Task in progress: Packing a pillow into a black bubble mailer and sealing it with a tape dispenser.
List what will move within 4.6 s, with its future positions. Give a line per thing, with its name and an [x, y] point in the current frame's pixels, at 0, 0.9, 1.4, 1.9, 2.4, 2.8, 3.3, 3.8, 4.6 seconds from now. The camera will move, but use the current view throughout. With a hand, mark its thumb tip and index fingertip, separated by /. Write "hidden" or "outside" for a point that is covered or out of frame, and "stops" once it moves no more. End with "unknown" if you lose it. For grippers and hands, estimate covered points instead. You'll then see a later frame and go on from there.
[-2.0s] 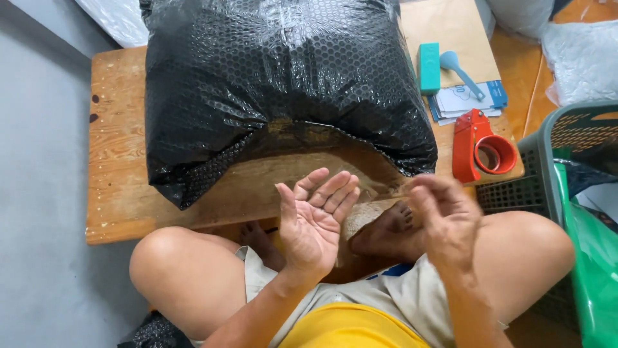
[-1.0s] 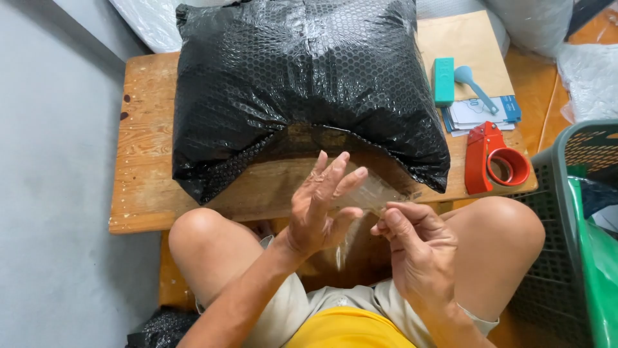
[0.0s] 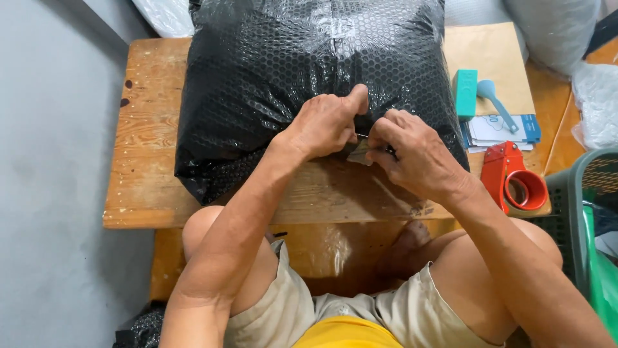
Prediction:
strip of clear tape: [360, 150] [349, 139] [360, 131] [356, 131] [354, 132] [354, 131] [352, 128] [355, 125] [350, 127]
left hand: [352, 132]/[356, 120] [338, 131]/[353, 118] [348, 134]/[350, 98] [348, 138]/[351, 108] [344, 122]/[352, 104] [350, 137]/[353, 99] [347, 122]/[345, 88] [347, 108]/[343, 90] [343, 105]/[341, 92]
right hand: [368, 156]/[375, 144] [356, 142]/[365, 133] [356, 147]/[368, 104] [362, 137]/[378, 97] [364, 135]/[377, 104] [362, 132]/[389, 101] [351, 135]/[401, 72] [360, 112]/[401, 70] [352, 120]/[392, 73]

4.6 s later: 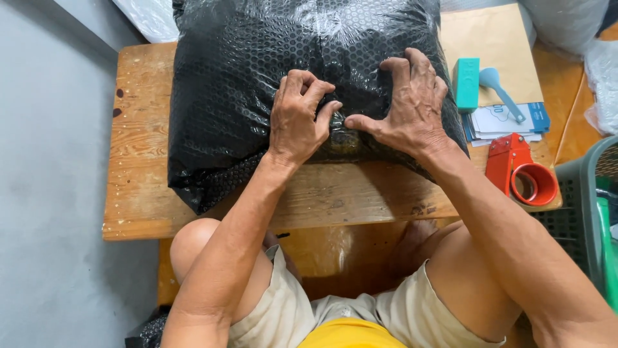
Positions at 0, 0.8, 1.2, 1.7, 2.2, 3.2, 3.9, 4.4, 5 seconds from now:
left hand: [336, 102]/[331, 88] [329, 121]/[334, 88] [326, 108]/[330, 97] [334, 105]/[327, 94] [336, 111]/[329, 93] [336, 123]/[334, 89] [338, 134]/[333, 89] [321, 144]/[294, 68] [224, 120]/[190, 89]
right hand: [346, 116]/[385, 64] [360, 125]/[385, 60] [359, 110]/[385, 59] [366, 108]/[382, 59] [370, 117]/[379, 60] [363, 134]/[381, 59] [369, 145]/[382, 58] [386, 154]/[386, 72] [404, 142]/[413, 63]

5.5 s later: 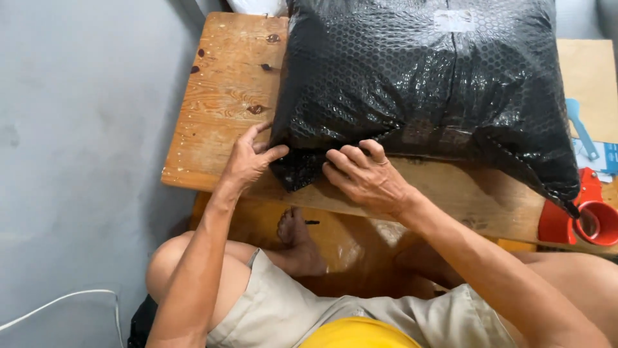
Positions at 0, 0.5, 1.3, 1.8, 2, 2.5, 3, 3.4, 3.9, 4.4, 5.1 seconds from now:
left hand: [289, 146]/[266, 114] [284, 160]/[263, 141] [289, 173]/[286, 167] [291, 163]/[285, 167] [295, 160]/[288, 167] [297, 152]/[289, 157] [294, 153]/[286, 157] [295, 153]/[283, 154] [282, 141]/[263, 142] [287, 152]/[281, 144] [278, 143]/[282, 135]
right hand: [334, 173]/[328, 164] [312, 167]/[309, 167] [300, 176]/[295, 175] [300, 178]/[295, 181] [295, 182]/[291, 184] [298, 173]/[288, 163] [304, 169]/[301, 170] [299, 170]/[297, 172] [294, 149]/[296, 157] [281, 141]/[293, 131] [301, 125]/[310, 126]

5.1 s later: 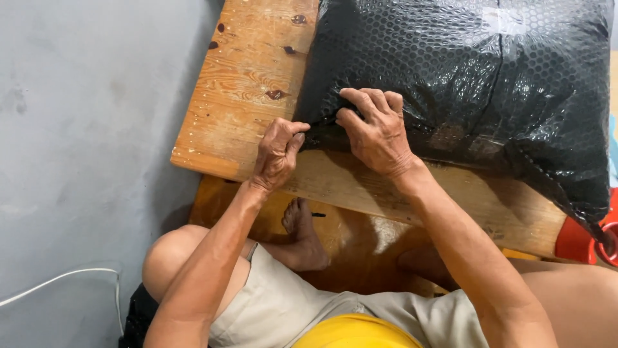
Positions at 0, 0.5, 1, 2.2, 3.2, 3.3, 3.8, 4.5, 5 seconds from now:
black bubble mailer with pillow: [462, 81] [457, 76] [461, 78] [448, 80] [461, 85] stops
red tape dispenser: [589, 237] [589, 237] [589, 237] [517, 274] [389, 276] [389, 274] [379, 275] [393, 278] [395, 281]
left hand: [303, 133]/[308, 125] [301, 132]/[306, 124] [305, 127]/[298, 117] [297, 125]/[287, 124] [342, 228]/[361, 215] [346, 231]/[365, 218] [361, 234]/[359, 218] [361, 220]/[353, 203] [368, 224]/[361, 206]

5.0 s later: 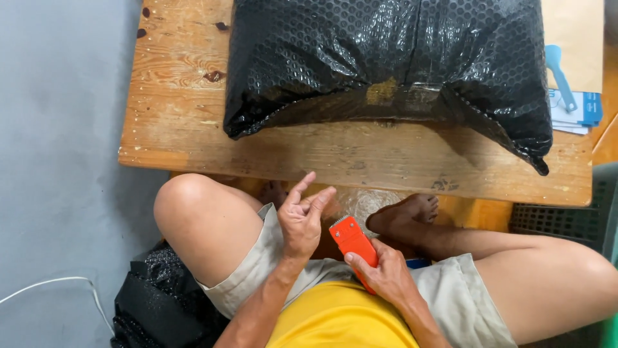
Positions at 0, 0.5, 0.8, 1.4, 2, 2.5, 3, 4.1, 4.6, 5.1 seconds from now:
black bubble mailer with pillow: [388, 46] [388, 46] [388, 46] [388, 46] [388, 46] [388, 46] [380, 31] [365, 28] stops
red tape dispenser: [355, 250] [359, 238] [359, 232] [454, 172] [466, 176] stops
strip of clear tape: [332, 210] [346, 211] [343, 205] [335, 189] [339, 204] [377, 161] [316, 163] [236, 110] stops
left hand: [328, 199]/[320, 183] [368, 238]/[375, 228] [415, 322]/[438, 319] [292, 206]/[320, 156] [304, 218]/[300, 159] [273, 159]/[236, 134] [247, 126]/[245, 123] [226, 113]/[219, 111] [226, 115]/[217, 114] [233, 124]/[229, 111]
right hand: [351, 259]/[360, 258] [359, 245]/[362, 247] [353, 243]/[354, 252] [434, 197]/[456, 180] [370, 198]/[370, 193] [394, 167]/[396, 160] [335, 164]/[337, 154] [247, 114]/[250, 108] [244, 112]/[244, 107] [242, 109]/[243, 105]

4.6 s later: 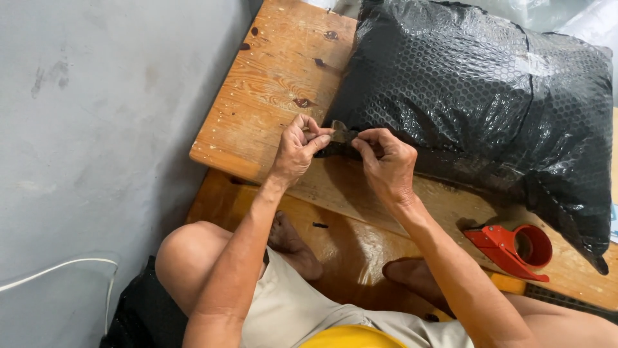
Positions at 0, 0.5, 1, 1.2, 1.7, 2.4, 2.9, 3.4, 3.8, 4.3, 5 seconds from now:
left hand: [328, 137]/[321, 134] [335, 147]/[335, 135] [336, 140]/[325, 132] [337, 141]/[329, 130] [337, 142]/[327, 124] [333, 139]/[323, 125] [334, 134]/[317, 117] [332, 125]/[314, 109] [333, 121]/[313, 103] [331, 117]/[315, 108] [352, 119]/[321, 102]
right hand: [355, 141]/[358, 138] [355, 138]/[360, 136] [357, 147]/[363, 136] [359, 148]/[376, 130] [361, 149]/[382, 130] [360, 136]/[367, 138] [362, 136]/[383, 119] [358, 137]/[382, 120] [358, 136]/[382, 121] [359, 134]/[381, 121] [361, 126]/[382, 119]

